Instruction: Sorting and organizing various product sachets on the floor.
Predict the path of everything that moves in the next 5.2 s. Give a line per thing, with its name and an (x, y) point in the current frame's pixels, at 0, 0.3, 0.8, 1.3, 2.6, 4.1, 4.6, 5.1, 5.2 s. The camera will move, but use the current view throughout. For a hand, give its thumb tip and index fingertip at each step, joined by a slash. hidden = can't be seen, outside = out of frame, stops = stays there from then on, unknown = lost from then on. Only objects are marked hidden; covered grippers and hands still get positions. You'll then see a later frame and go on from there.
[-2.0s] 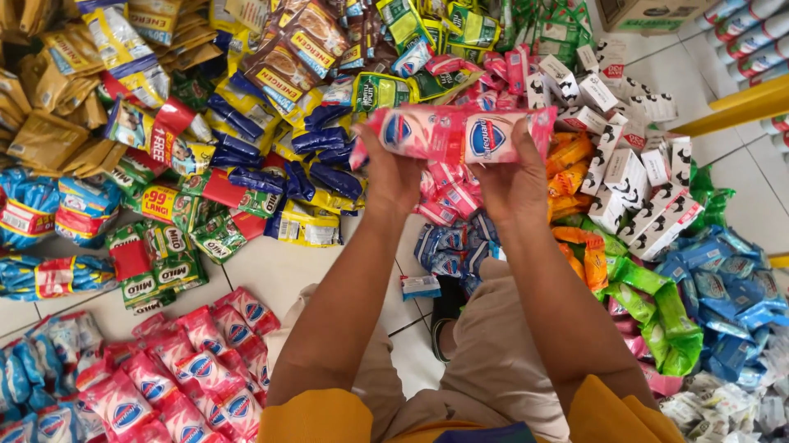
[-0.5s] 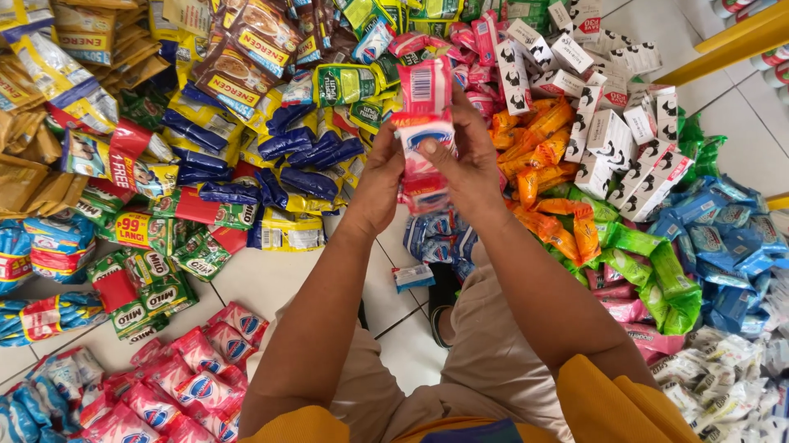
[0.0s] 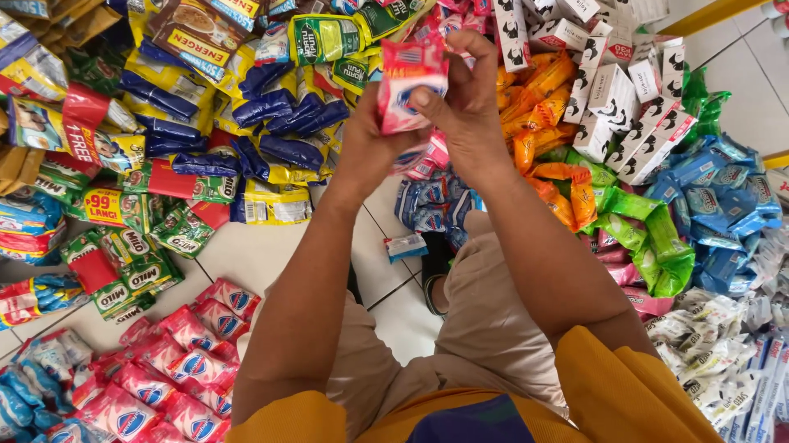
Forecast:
pink Safeguard soap sachet strip: (413, 96) (359, 107) (326, 130) (321, 123) (380, 85) (299, 156) (214, 321) outside outside
pink Safeguard soap sachet strip: hidden hidden (399, 127) (446, 171) (467, 133) (310, 241) (217, 418) outside outside
left hand: (428, 134)/(408, 90) (387, 120)/(370, 87) (359, 112)/(341, 92) (360, 109)/(339, 86) (394, 135)/(370, 97) (308, 259)/(236, 212) (231, 435)/(162, 431) outside outside
right hand: (417, 93)/(450, 41) (427, 96)/(426, 93) (417, 141)/(425, 114) (480, 179)/(473, 174) (485, 130)/(478, 100) (314, 250)/(315, 231) (224, 430)/(192, 407) outside outside

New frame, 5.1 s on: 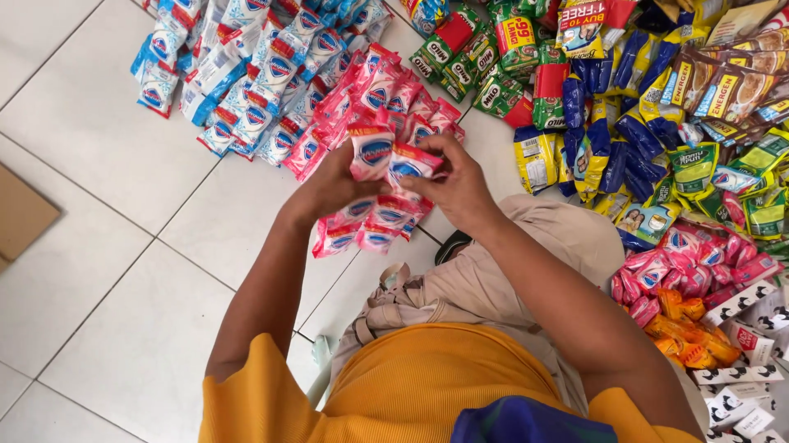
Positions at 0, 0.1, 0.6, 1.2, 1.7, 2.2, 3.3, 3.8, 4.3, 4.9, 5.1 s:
pink Safeguard soap sachet strip: (367, 166) (358, 152) (371, 134) (340, 123) (349, 125) (349, 125) (349, 125) (349, 125) (349, 125) hidden hidden
pink Safeguard soap sachet strip: (404, 182) (386, 165) (391, 142) (384, 149) (382, 158) (387, 153) (410, 173) (427, 150) (427, 150) hidden hidden
left hand: (390, 191)/(385, 145) (372, 168)/(370, 126) (381, 137)/(381, 104) (364, 117)/(348, 86) (300, 210)/(316, 218) (336, 201)/(321, 193) (368, 196)/(372, 164) (412, 199)/(404, 166) (666, 217)/(666, 208) (717, 345)/(713, 342) (758, 334)/(765, 329)
right hand: (403, 183)/(416, 149) (383, 160)/(397, 131) (402, 122)/(417, 112) (392, 155)/(408, 122) (388, 158)/(406, 125) (389, 164)/(399, 126) (423, 170)/(430, 148) (435, 142)/(449, 122) (683, 254)/(695, 240) (715, 358)/(712, 353) (757, 332)/(760, 333)

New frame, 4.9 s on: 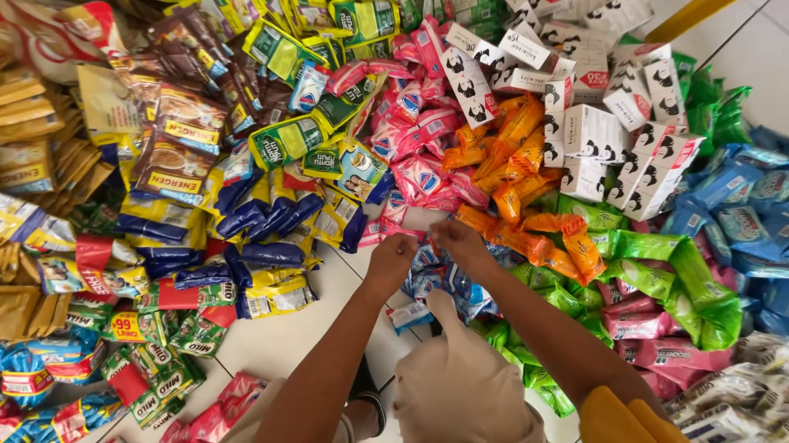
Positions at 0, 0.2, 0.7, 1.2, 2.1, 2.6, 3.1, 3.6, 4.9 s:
pink Safeguard soap sachet strip: (425, 181) (425, 181) (403, 196) (408, 257) (399, 252) (385, 264) (377, 251) (382, 236) (335, 240)
pink Safeguard soap sachet strip: hidden hidden hidden hidden hidden hidden (410, 203) (410, 203) (420, 232)
left hand: (413, 247)/(413, 244) (406, 200)/(402, 191) (385, 209)/(381, 203) (361, 270)/(377, 283) (386, 282)/(380, 264) (374, 263)/(395, 268) (365, 221)/(367, 220) (379, 229)/(380, 219) (329, 243)/(332, 236)
right hand: (434, 235)/(432, 229) (417, 174)/(421, 164) (405, 206)/(410, 176) (403, 298)/(411, 266) (436, 215)/(447, 199) (393, 306)/(388, 294) (395, 292)/(387, 274) (395, 250)/(396, 234) (403, 244)/(413, 237)

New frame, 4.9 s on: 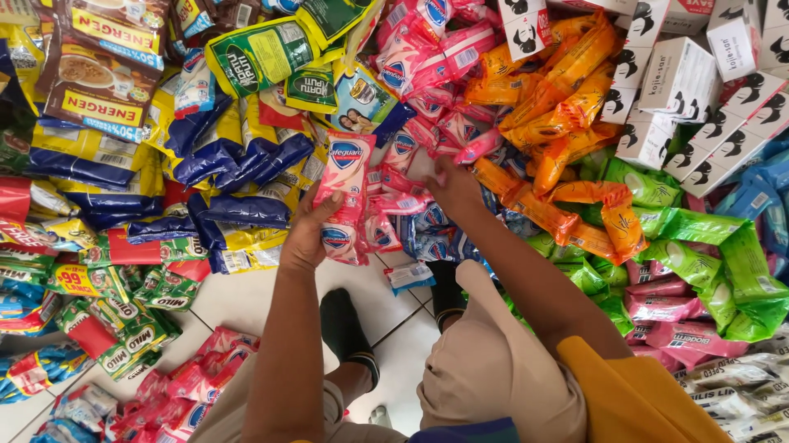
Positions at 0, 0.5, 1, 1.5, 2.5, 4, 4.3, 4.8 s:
pink Safeguard soap sachet strip: (343, 191) (341, 189) (382, 205) (350, 293) (241, 432) (298, 280) (284, 233) (265, 284)
pink Safeguard soap sachet strip: (450, 166) (443, 193) (423, 229) (413, 306) (360, 363) (308, 241) (342, 324) (314, 378)
left hand: (335, 193)/(335, 176) (338, 199)/(336, 176) (371, 220)/(372, 187) (343, 319)/(351, 257) outside/(236, 384) (315, 277)/(322, 243) (348, 261)/(337, 243) (292, 260)/(280, 230)
right hand: (426, 181)/(438, 170) (423, 262)/(423, 261) (420, 263)/(439, 183) (436, 315)/(407, 239) (351, 384)/(363, 315) (363, 275)/(351, 246) (344, 283)/(341, 250) (313, 313)/(282, 304)

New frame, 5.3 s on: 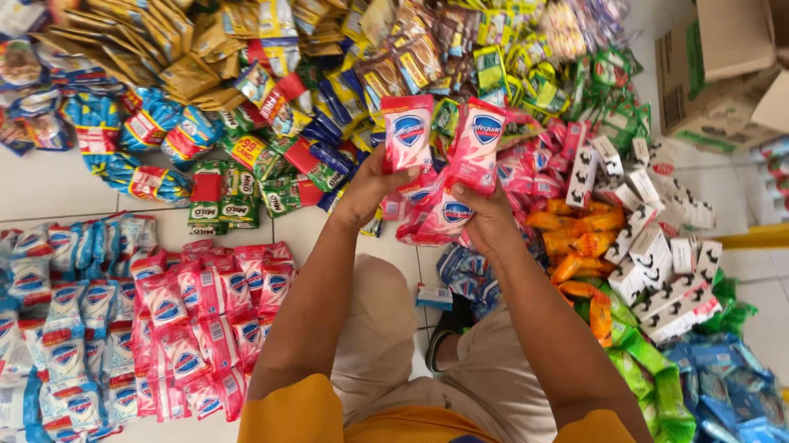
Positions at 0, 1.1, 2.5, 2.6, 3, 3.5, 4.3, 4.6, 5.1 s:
pink Safeguard soap sachet strip: (408, 145) (240, 324) (140, 394) (141, 395) (119, 394) (119, 394) hidden hidden hidden
pink Safeguard soap sachet strip: (472, 160) (288, 325) (185, 402) (192, 395) (172, 367) (172, 367) hidden hidden hidden
white Kojie-san soap multipack box: (581, 176) (581, 176) (581, 176) (581, 176) (581, 176) (581, 176) (581, 176) (581, 176) (589, 220)
white Kojie-san soap multipack box: (660, 194) (660, 194) (660, 194) (660, 194) (660, 194) (660, 194) (660, 194) (660, 194) (722, 244)
left hand: (417, 171)/(413, 142) (240, 350)/(224, 300) (150, 400)/(128, 397) (149, 400)/(121, 394) (184, 400)/(138, 394) (272, 341)/(233, 331) (650, 270)/(650, 247) (664, 247)/(663, 225) (642, 245)/(642, 225)
right hand: (455, 188)/(466, 157) (282, 365)/(276, 285) (193, 403)/(194, 377) (201, 397)/(202, 370) (189, 381)/(190, 345) (311, 351)/(307, 343) (691, 268)/(705, 244) (711, 236)/(738, 206) (761, 256)/(778, 241)

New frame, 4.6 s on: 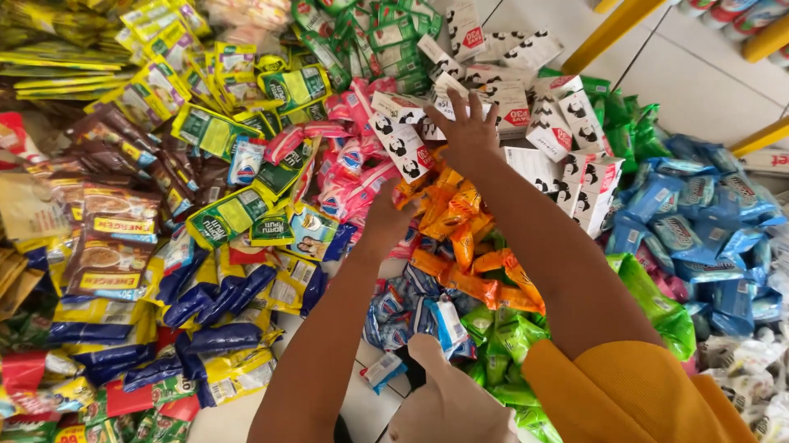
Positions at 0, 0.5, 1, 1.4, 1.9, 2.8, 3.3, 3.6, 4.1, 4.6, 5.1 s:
white Kojie-san soap multipack box: (402, 145) (400, 159) (403, 166) (402, 170) (386, 199) (432, 227) (512, 197) (602, 140) (568, 152) stops
white Kojie-san soap multipack box: (449, 111) (494, 101) (503, 111) stops
white Kojie-san soap multipack box: (440, 127) (440, 127) (440, 115) (478, 81) hidden hidden hidden hidden hidden hidden hidden
white Kojie-san soap multipack box: (481, 172) (481, 172) (481, 172) (481, 172) (458, 163) (592, 115) (532, 128) stops
pink Safeguard soap sachet strip: (357, 108) (357, 108) (357, 108) (357, 108) (357, 108) (357, 108) (357, 108) (357, 108) (357, 108) (347, 122) (350, 131)
left hand: (416, 203)/(400, 179) (420, 193)/(408, 170) (413, 187)/(396, 180) (411, 191)/(403, 190) (397, 216)/(392, 223) (422, 245)/(421, 250) (508, 228)/(508, 219) (529, 235)/(522, 197) (355, 208)/(350, 198) stops
right hand: (439, 155)/(428, 107) (509, 110)/(507, 85) (443, 132)/(465, 89) (485, 106)/(497, 76) (451, 196)/(473, 155) (586, 101)/(591, 92) (519, 201)/(549, 145) (586, 160)/(598, 147) (403, 167)/(400, 157) (350, 167)/(351, 134) (358, 164)/(361, 157)

